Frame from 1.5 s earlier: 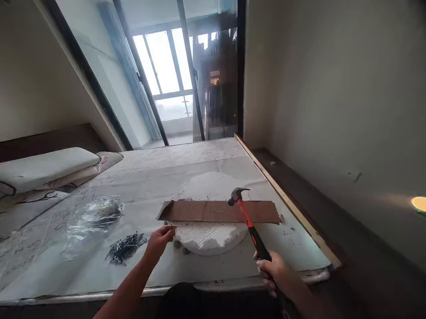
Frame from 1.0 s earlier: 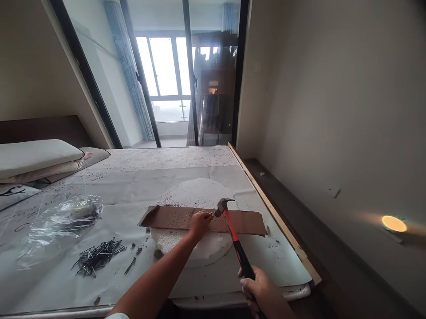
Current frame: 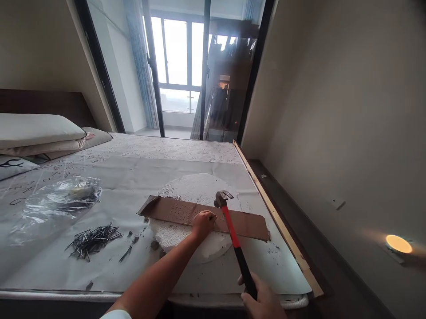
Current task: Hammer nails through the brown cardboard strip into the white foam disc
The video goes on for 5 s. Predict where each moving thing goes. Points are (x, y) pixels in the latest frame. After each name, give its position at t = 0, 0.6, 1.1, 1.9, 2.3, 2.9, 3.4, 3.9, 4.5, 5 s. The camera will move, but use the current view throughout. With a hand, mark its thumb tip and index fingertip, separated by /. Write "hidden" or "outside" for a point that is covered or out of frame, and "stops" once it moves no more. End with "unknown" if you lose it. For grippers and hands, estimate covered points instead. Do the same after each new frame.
red and black claw hammer: (238, 250) (241, 255) (234, 253) (237, 256) (234, 255) (234, 256) (235, 258) (244, 256) (252, 256) (256, 252)
thin metal nail: hidden hidden hidden hidden hidden hidden hidden (122, 263) (133, 248) (209, 217)
left hand: (215, 218)/(215, 223) (214, 219)/(215, 224) (214, 219)/(216, 223) (214, 222)/(215, 226) (206, 217)/(209, 212) (200, 212)/(201, 210) (199, 228)/(201, 228) (117, 264)/(119, 264) (133, 248)/(135, 249) (211, 217)/(210, 221)
right hand: (245, 298)/(239, 290) (247, 299)/(242, 293) (246, 302)/(241, 295) (245, 303)/(243, 296) (244, 297)/(239, 293) (242, 303)/(239, 297) (239, 307)/(238, 302) (245, 291)/(242, 288) (252, 290)/(248, 284) (254, 286)/(252, 277)

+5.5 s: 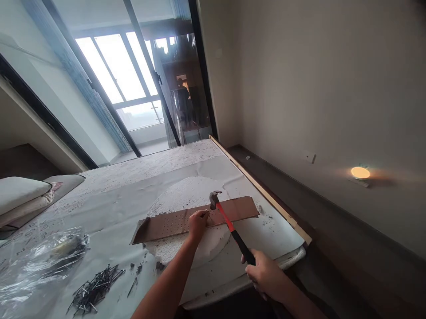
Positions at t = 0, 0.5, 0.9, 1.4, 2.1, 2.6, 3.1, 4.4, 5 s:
red and black claw hammer: (235, 234) (235, 237) (236, 238) (231, 244) (233, 246) (238, 244) (240, 241) (243, 230) (239, 234)
thin metal nail: hidden hidden hidden hidden hidden hidden (134, 294) (212, 212) (212, 214)
left hand: (209, 213)/(210, 215) (210, 214)/(212, 218) (210, 215)/(212, 219) (209, 217)/(211, 221) (198, 218)/(199, 215) (161, 267)/(164, 267) (130, 298)/(134, 298) (212, 212)/(214, 214) (212, 214)/(214, 218)
right hand: (247, 270)/(242, 261) (249, 273)/(242, 266) (249, 276)/(244, 271) (250, 284)/(243, 283) (247, 282)/(242, 281) (247, 287)/(244, 279) (250, 275)/(248, 272) (254, 267)/(248, 258) (250, 271)/(247, 263)

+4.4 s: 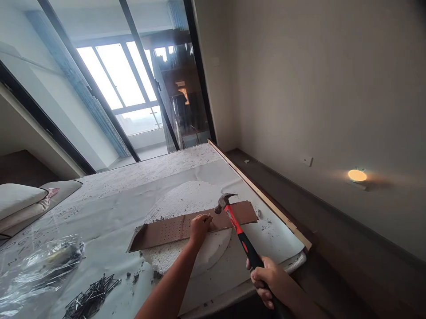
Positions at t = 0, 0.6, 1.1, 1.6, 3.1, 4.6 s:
red and black claw hammer: (242, 237) (238, 241) (235, 247) (239, 246) (234, 252) (190, 298)
left hand: (211, 218)/(213, 219) (212, 219)/(213, 223) (212, 221)/(214, 225) (213, 222)/(215, 227) (199, 218)/(204, 217) (197, 268)/(201, 278)
right hand: (254, 275)/(248, 266) (250, 280)/(247, 271) (251, 286)/(247, 281) (253, 285)/(249, 281) (252, 286)/(246, 287) (221, 288)/(219, 288)

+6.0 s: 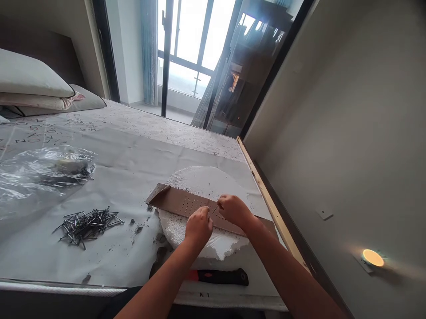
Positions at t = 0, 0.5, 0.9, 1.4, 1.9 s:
thin metal nail: (215, 209) (211, 217) hidden hidden hidden
right hand: (220, 206)/(218, 211) (220, 215)/(219, 219) (220, 217)/(217, 219) (219, 213)/(219, 218) (213, 212)/(210, 216)

